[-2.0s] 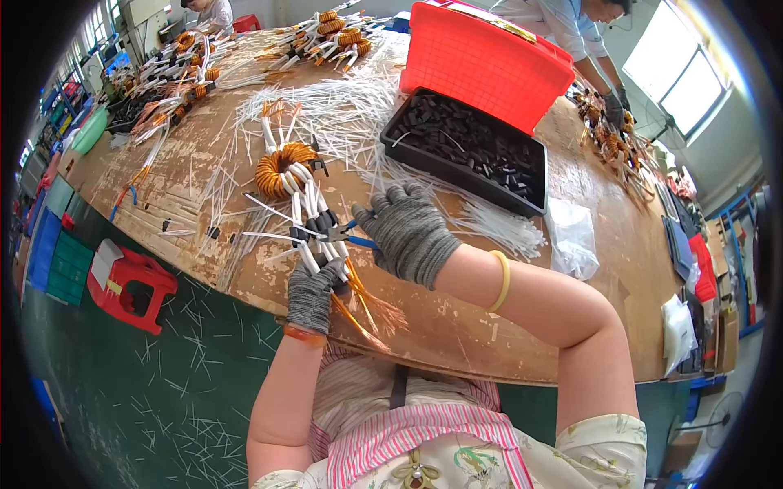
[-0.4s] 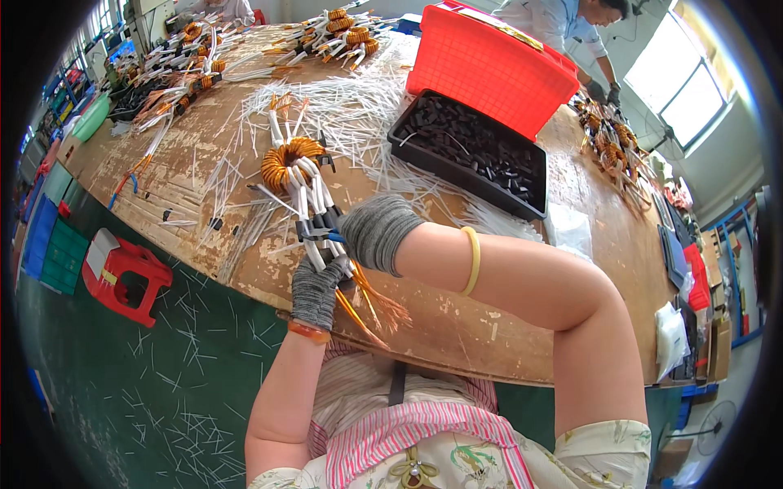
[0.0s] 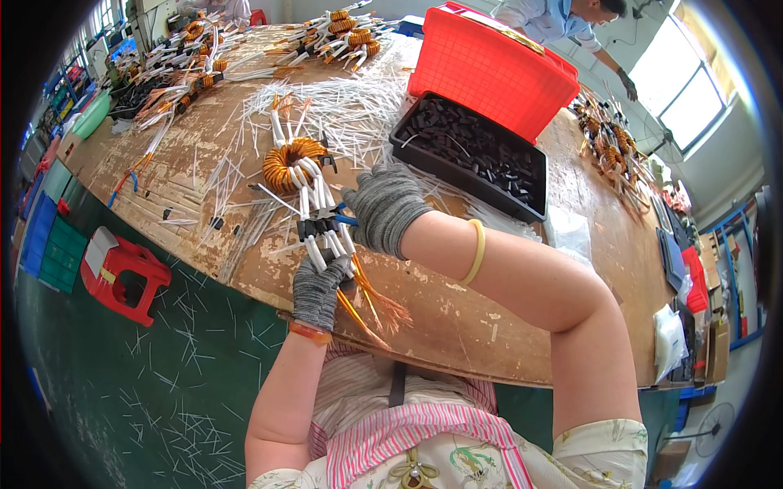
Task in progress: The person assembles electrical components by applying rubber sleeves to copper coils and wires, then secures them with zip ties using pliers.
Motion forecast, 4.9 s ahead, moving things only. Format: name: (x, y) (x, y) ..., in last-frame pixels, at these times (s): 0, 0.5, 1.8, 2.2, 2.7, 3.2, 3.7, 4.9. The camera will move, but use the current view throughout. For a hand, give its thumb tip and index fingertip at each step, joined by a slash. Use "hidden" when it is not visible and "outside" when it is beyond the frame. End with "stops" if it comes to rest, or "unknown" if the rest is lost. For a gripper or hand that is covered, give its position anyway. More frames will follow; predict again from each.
copper coil with white leads and black sleeves: (295, 165) (297, 164) (323, 139) (359, 165) stops
blue-handled cutting pliers: (343, 218) (333, 202) (403, 199) (402, 242) (413, 234) (403, 240) (375, 235) (375, 215)
left hand: (344, 259)/(341, 251) (342, 257)/(340, 250) (257, 241)/(268, 237) (330, 259)/(314, 229) (340, 251)/(348, 247) (352, 258)/(355, 248) (349, 257)/(355, 244) (331, 247)/(343, 248)
right hand: (359, 230)/(362, 204) (348, 220)/(360, 218) (374, 234)/(376, 208) (396, 256)/(400, 243) (406, 252)/(411, 231) (416, 260)/(412, 223) (389, 250)/(382, 229) (379, 229)/(385, 218)

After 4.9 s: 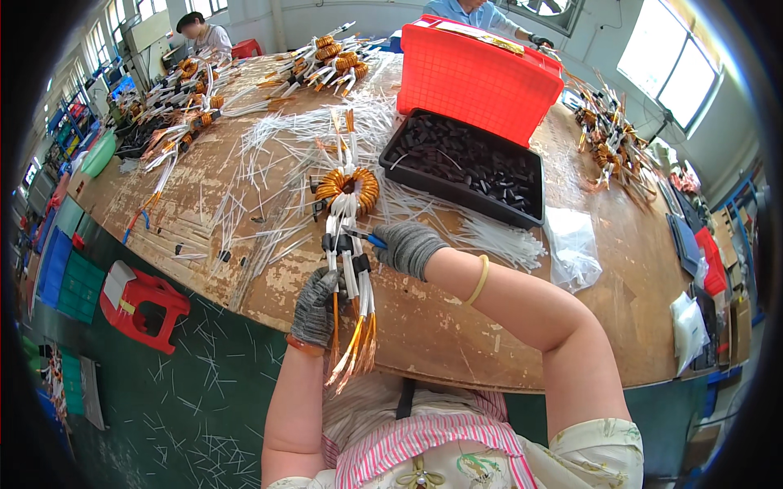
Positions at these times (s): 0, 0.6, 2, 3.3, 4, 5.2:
copper coil with white leads and black sleeves: (347, 191) (348, 191) (350, 188) (331, 155) (650, 227) (632, 233)
blue-handled cutting pliers: (371, 238) (373, 253) (370, 216) hidden (415, 242) (415, 242)
left hand: (329, 274)/(341, 273) (335, 276)/(339, 284) (329, 279)/(340, 284) (335, 288)/(345, 293) (388, 318)/(381, 307) (323, 275)/(315, 261)
right hand: (375, 252)/(381, 241) (384, 264)/(380, 236) (375, 235)/(382, 230) (374, 219)/(368, 214) (641, 250)/(643, 248) (467, 309)/(459, 299)

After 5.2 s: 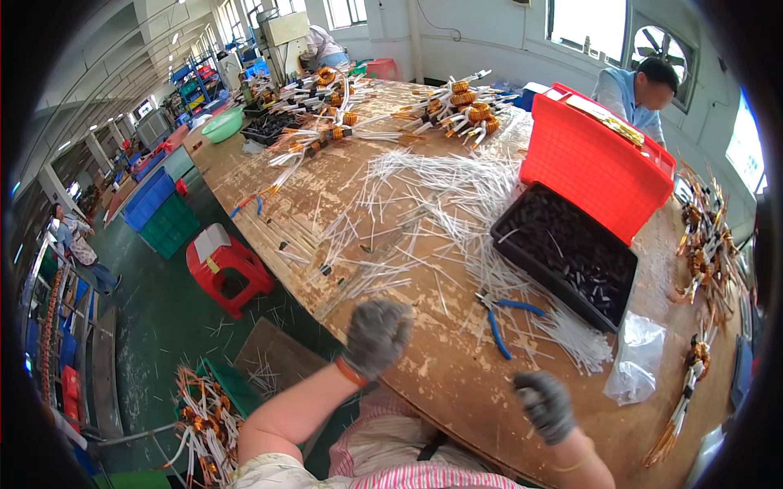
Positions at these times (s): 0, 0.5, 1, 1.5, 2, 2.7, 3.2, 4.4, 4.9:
copper coil with long white leads: (313, 145) (314, 144) (306, 150) (323, 184) (305, 207) (255, 214) (216, 251) (445, 346) (450, 363)
copper coil with white leads: (335, 132) (335, 132) (340, 130) (344, 153) (332, 173) (328, 171) (332, 177) stops
left hand: (408, 322)/(406, 308) (271, 173)/(265, 164) (258, 194)/(257, 202) (275, 275)/(279, 291) (304, 238)/(293, 243) (224, 248)/(237, 229) (287, 331)/(260, 285) (429, 292)/(435, 288) (423, 329)/(428, 322)
right hand: (520, 394)/(518, 382) (425, 388)/(413, 386) (423, 385)/(409, 386) (419, 381)/(406, 379) (423, 376)/(408, 375) (421, 376)/(408, 375) (419, 368)/(407, 339) (471, 429)/(450, 409) (535, 397)/(537, 386)

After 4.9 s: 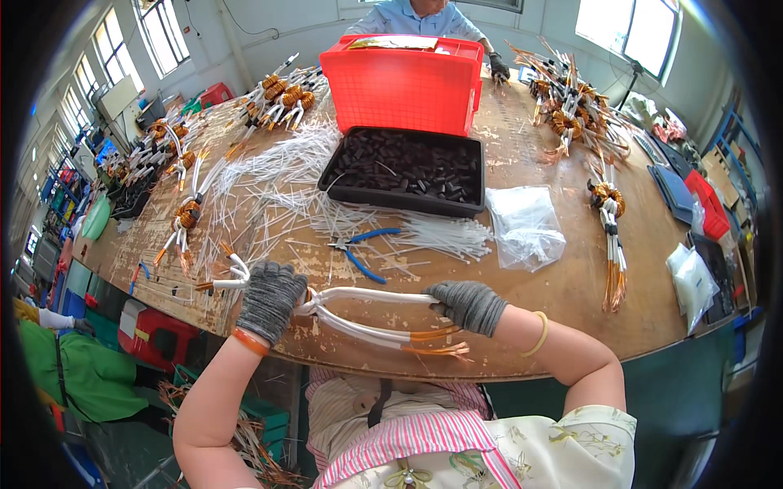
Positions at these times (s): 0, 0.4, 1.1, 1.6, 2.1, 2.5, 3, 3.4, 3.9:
left hand: (295, 293)/(296, 286) (347, 312)/(347, 280) (378, 301)/(378, 290) stops
right hand: (431, 303)/(427, 293) (440, 307)/(433, 297) (461, 282)/(463, 275) (530, 261)/(531, 251) (464, 276)/(467, 266) (523, 177)/(523, 174) (453, 206)/(442, 181) (451, 181)/(445, 167) (454, 157)/(456, 164)

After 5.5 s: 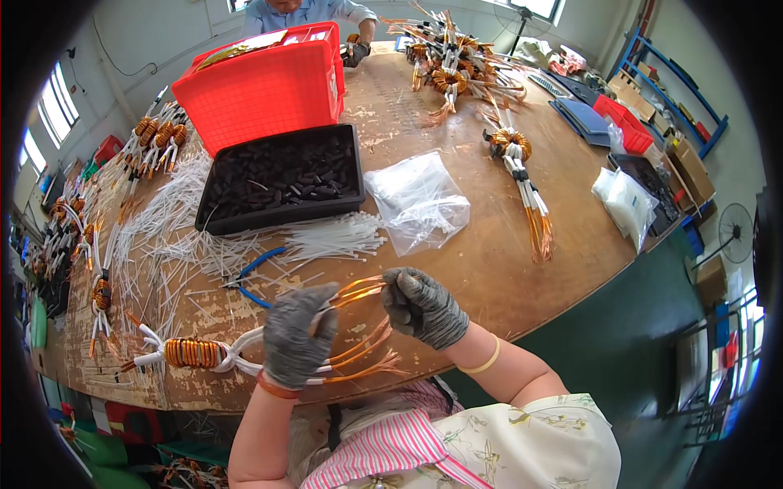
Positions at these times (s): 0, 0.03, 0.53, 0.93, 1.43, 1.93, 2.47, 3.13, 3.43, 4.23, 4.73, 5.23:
black rubber sleeve: hidden hidden hidden hidden (422, 256) (420, 260) (412, 267) (365, 278) (352, 283) (345, 260) (330, 257) (300, 286)
handful of black rubber sleeves: (412, 313) (414, 313) (446, 286) (445, 284) (443, 281) (439, 288) hidden hidden hidden (363, 296) (352, 296) hidden
left hand: (328, 311)/(332, 297) (337, 307)/(343, 292) (373, 284)/(377, 276) (381, 290)/(387, 278) (385, 289)/(392, 276) (387, 287)/(392, 274) (387, 288)/(391, 274) (332, 302)/(327, 290) (282, 321)/(279, 308) unknown
right hand: (410, 274)/(390, 276) (410, 274)/(391, 276) (435, 272)/(433, 245) (404, 285)/(400, 270) (440, 252)/(426, 241) (434, 257)/(429, 248) (422, 264)/(418, 254) (377, 272)/(365, 274) (361, 275)/(349, 277) (360, 257)/(343, 246) (344, 261)/(329, 253) (298, 286)/(294, 277)

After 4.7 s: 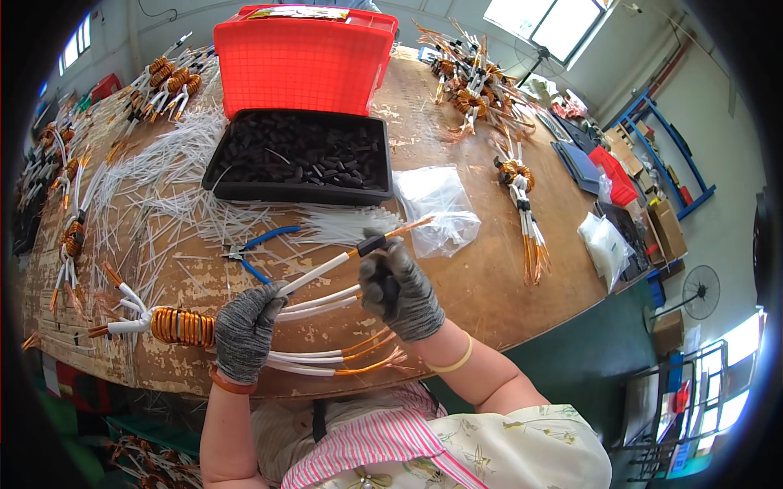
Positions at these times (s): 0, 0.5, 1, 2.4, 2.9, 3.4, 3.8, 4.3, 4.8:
copper coil with long white leads: (184, 326) (185, 327) (186, 327) (194, 328) (203, 327) (209, 327) (209, 324) (219, 325) (207, 327)
black rubber sleeve: (371, 246) (328, 269) (285, 297) (283, 294) (288, 296) stops
handful of black rubber sleeves: (387, 289) hidden hidden (419, 318) (439, 312) (465, 292) (466, 289) (468, 285) (450, 290)
left hand: (278, 302)/(277, 289) (284, 302)/(283, 287) (289, 304)/(285, 281) (352, 315)/(358, 301) (367, 311)/(370, 304) (405, 300)/(413, 291) (406, 298)/(414, 289) (419, 293)/(427, 286) (417, 294)/(421, 285)
right hand: (389, 252)/(367, 242) (329, 269)/(320, 260) (312, 286)/(301, 277) (423, 283)/(398, 286) (446, 276)/(422, 283) (476, 261)/(453, 260) (432, 292)/(434, 279) (473, 259)/(455, 260) (455, 270)/(432, 261)

